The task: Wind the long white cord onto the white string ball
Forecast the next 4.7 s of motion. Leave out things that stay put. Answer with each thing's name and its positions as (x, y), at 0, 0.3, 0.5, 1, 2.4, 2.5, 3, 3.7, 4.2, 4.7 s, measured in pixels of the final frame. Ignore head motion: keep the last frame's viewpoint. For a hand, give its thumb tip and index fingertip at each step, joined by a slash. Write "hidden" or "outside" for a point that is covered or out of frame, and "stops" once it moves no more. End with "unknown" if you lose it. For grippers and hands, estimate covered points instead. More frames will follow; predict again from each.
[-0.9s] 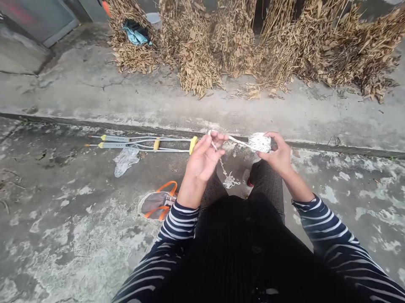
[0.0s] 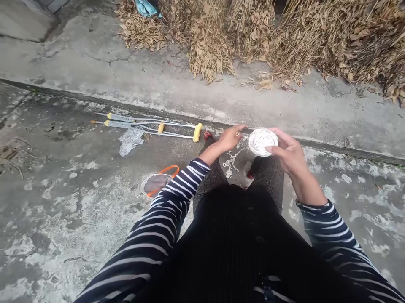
white string ball: (263, 142) (268, 140) (270, 140) (303, 99) (354, 55) (331, 72) (280, 106) (261, 136) (253, 151) (280, 144)
long white cord: (233, 157) (234, 158) (231, 161) (240, 152) (236, 161) (248, 158) (241, 158) (238, 162) (238, 158) (238, 155)
left hand: (246, 137)/(251, 130) (262, 133)/(265, 132) (260, 136)/(259, 139) (246, 151)/(243, 155) (233, 170)/(232, 170) (232, 160)/(234, 155) (269, 128)/(266, 136) (248, 132)/(245, 140) (247, 122)/(250, 124) (248, 134)/(247, 138)
right hand: (263, 149)/(266, 132) (269, 148)/(271, 126) (272, 150)/(274, 120) (295, 108)/(312, 85) (323, 79)/(355, 39) (319, 85)/(353, 49) (274, 116)/(282, 91) (261, 146)/(257, 132) (253, 159)/(255, 141) (286, 147)/(284, 130)

